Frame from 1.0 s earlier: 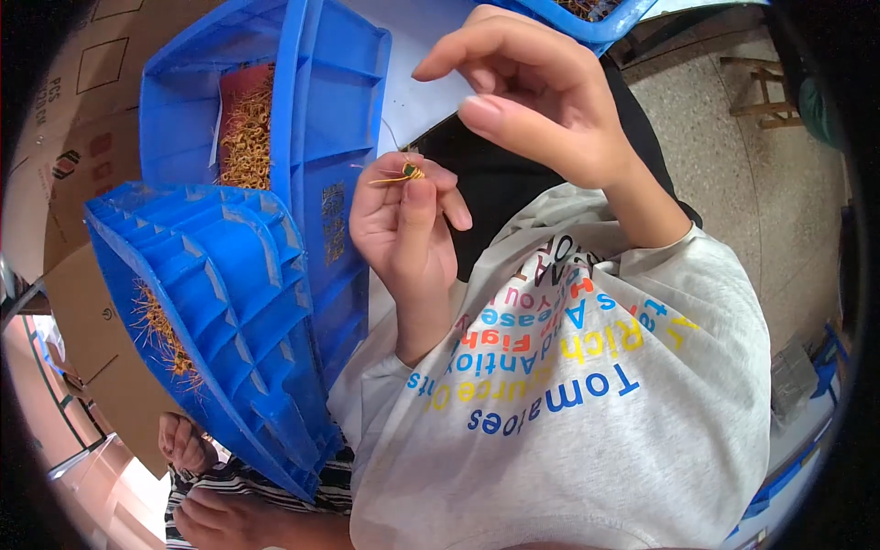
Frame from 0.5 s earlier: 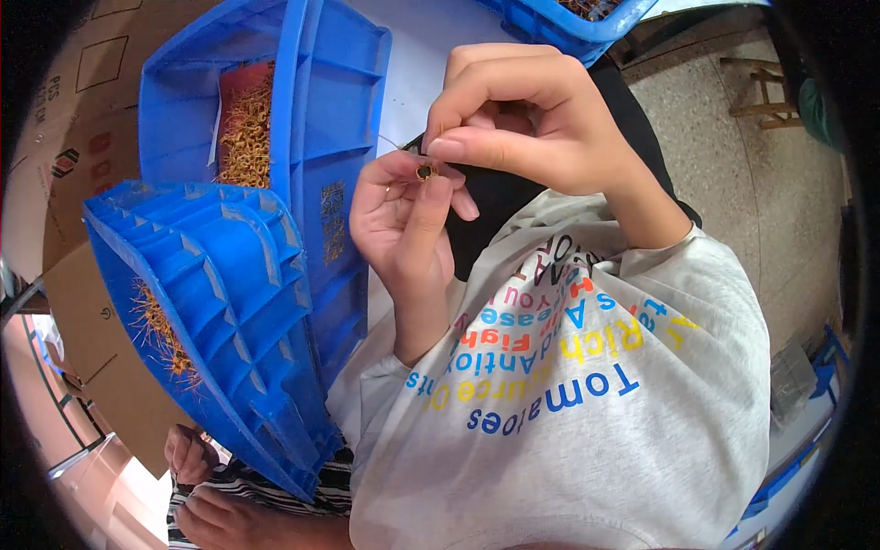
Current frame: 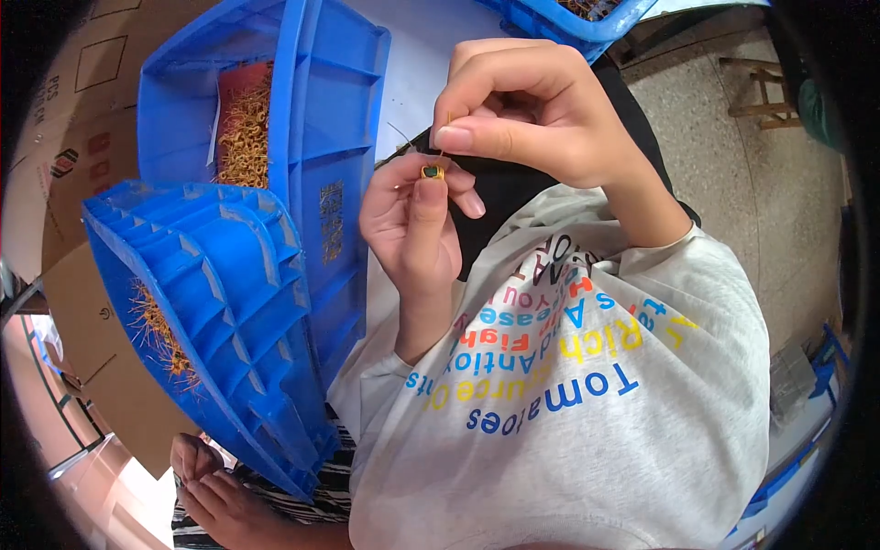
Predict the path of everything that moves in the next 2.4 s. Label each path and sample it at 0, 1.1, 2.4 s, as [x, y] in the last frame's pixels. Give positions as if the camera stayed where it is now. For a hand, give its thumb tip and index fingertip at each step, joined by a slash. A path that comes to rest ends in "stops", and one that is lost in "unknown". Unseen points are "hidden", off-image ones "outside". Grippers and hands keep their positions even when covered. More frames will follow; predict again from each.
left hand: [425, 183]/[430, 156] [422, 175]/[414, 154] [443, 181]/[433, 165]
right hand: [446, 144]/[446, 144] [451, 155]/[460, 154] [453, 180]/[445, 151]

